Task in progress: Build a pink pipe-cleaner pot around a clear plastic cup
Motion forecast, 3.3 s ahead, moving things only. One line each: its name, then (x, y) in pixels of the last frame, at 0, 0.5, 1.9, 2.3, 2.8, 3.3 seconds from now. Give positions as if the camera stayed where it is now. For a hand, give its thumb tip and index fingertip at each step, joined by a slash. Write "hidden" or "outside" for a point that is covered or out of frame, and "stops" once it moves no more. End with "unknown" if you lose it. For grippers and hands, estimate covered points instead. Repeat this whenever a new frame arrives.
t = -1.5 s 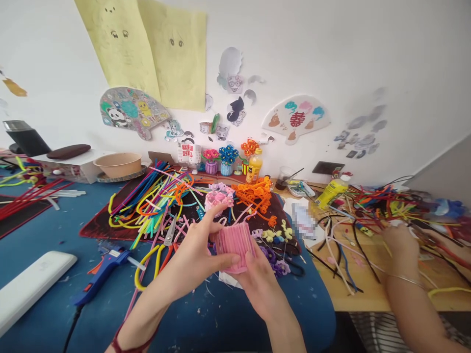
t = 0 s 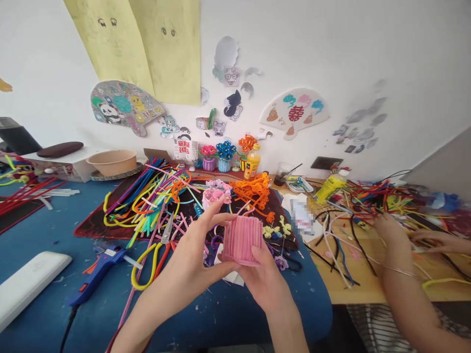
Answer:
pink pipe-cleaner covered plastic cup: (243, 240) (247, 244) (253, 241) (254, 243) (265, 245) (250, 245)
left hand: (235, 258)/(224, 202) (240, 261)/(216, 202) (221, 272)/(241, 260) (219, 270)/(239, 256) (220, 274)/(242, 264) (114, 277)/(91, 273)
right hand: (250, 246)/(243, 224) (252, 257)/(250, 222) (256, 246)/(254, 215) (263, 242)/(246, 229) (267, 253)/(277, 223) (228, 267)/(251, 219)

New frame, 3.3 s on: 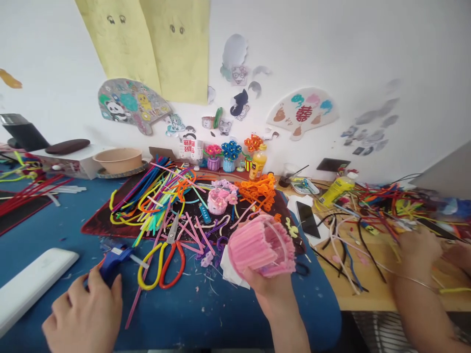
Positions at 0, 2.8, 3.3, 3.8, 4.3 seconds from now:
pink pipe-cleaner covered plastic cup: (262, 248) (200, 243) (204, 244) (223, 239) (231, 246)
blue hot glue gun: (110, 266) hidden hidden (115, 281) (121, 274)
right hand: (240, 270)/(262, 221) (219, 242)/(204, 225) (221, 243)/(211, 220) (242, 239)/(227, 217) (246, 250)/(235, 217)

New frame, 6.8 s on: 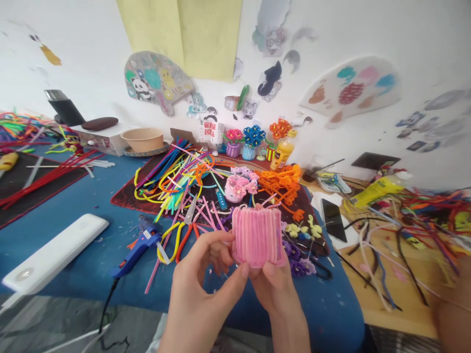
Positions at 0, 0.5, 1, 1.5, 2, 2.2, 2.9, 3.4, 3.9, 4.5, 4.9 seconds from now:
pink pipe-cleaner covered plastic cup: (258, 236) (255, 234) (257, 237) (260, 231) (263, 223) (264, 221) (265, 223) (264, 223) (266, 227) (261, 229) (263, 231)
left hand: (243, 261)/(236, 241) (242, 252)/(235, 239) (244, 257)/(235, 243) (250, 247)/(244, 236) (256, 236)/(247, 227) (257, 236)/(248, 226) (255, 235)/(246, 227) (253, 239)/(244, 219) (256, 246)/(242, 220) (254, 250)/(238, 217) (254, 253)/(237, 215)
right hand: (264, 263)/(260, 210) (262, 253)/(254, 217) (268, 259)/(257, 232) (276, 247)/(258, 225) (278, 236)/(259, 216) (274, 236)/(258, 211) (269, 238)/(268, 208) (276, 239)/(283, 208) (279, 248)/(287, 208) (279, 253)/(284, 211) (273, 255)/(292, 213)

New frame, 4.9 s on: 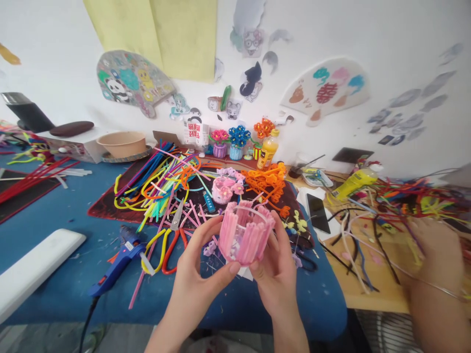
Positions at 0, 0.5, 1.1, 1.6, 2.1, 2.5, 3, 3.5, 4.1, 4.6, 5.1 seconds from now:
pink pipe-cleaner covered plastic cup: (245, 234) (246, 232) (241, 233) (243, 238) (248, 241) (255, 243) (268, 233) (270, 239) (304, 245) (251, 237) (246, 238)
pink pipe cleaner: hidden hidden hidden hidden hidden hidden (209, 225) (209, 225) (209, 225) (194, 210) (236, 255)
left hand: (237, 258)/(219, 220) (235, 250)/(222, 220) (236, 253)/(221, 221) (240, 258)/(224, 225) (238, 260)/(228, 229) (229, 255)/(220, 239) (223, 252)/(221, 260) (228, 249)/(230, 253) (209, 245)/(211, 247) (206, 227)/(215, 228) (219, 276)/(235, 271)
right hand: (253, 259)/(272, 215) (252, 257)/(270, 215) (259, 256)/(264, 214) (256, 259)/(258, 210) (264, 261)/(260, 215) (262, 269)/(268, 219) (277, 242)/(274, 215) (284, 251)/(272, 216) (322, 251)/(306, 222) (244, 246)/(257, 220) (249, 235)/(237, 233)

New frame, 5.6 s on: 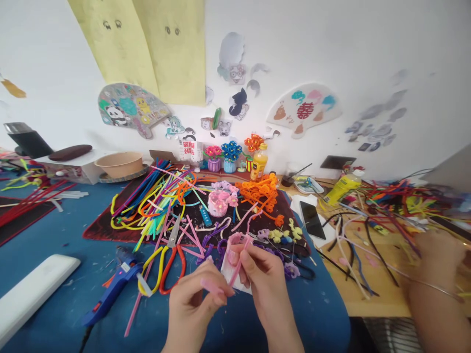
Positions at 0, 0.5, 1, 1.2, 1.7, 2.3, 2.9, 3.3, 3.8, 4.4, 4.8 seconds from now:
pink pipe cleaner: (234, 276) (240, 278) (236, 286) (236, 288) (234, 273) (236, 267) (237, 262) (236, 263) (228, 263) stops
left hand: (227, 295)/(234, 303) (237, 285)/(231, 326) (231, 285)/(217, 335) (229, 284)/(217, 332) (227, 280)/(227, 271) (225, 273)/(225, 270) (223, 270)/(225, 265) (219, 271)/(222, 266) (215, 267)/(218, 262) (221, 264)/(227, 269) (220, 263)/(229, 270)
right hand: (239, 250)/(228, 255) (238, 269)/(226, 280) (241, 276)/(225, 285) (240, 273)/(225, 287) (243, 249)/(232, 255) (245, 252)/(236, 250) (248, 250)/(238, 253) (247, 249)/(240, 257) (240, 259)/(239, 262) (229, 265)/(227, 271) (226, 262)/(228, 278)

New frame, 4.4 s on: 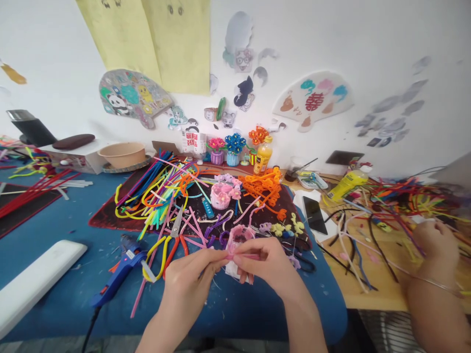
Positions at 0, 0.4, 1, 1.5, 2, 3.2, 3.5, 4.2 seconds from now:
pink pipe cleaner: (230, 255) (229, 254) (229, 253) (232, 258) (234, 265) (235, 261) (229, 260) (219, 266)
left hand: (224, 254)/(229, 260) (223, 253)/(231, 260) (222, 255)/(226, 261) (227, 261)/(230, 264) (239, 266)/(238, 274) (232, 270)/(233, 264) (217, 258)/(219, 264) (212, 260)/(212, 273)
right hand: (231, 256)/(229, 261) (228, 253)/(230, 268) (233, 252)/(229, 262) (235, 259)/(230, 271) (230, 269)/(226, 276) (237, 257)/(238, 263) (244, 263)/(243, 256) (237, 266)/(232, 269)

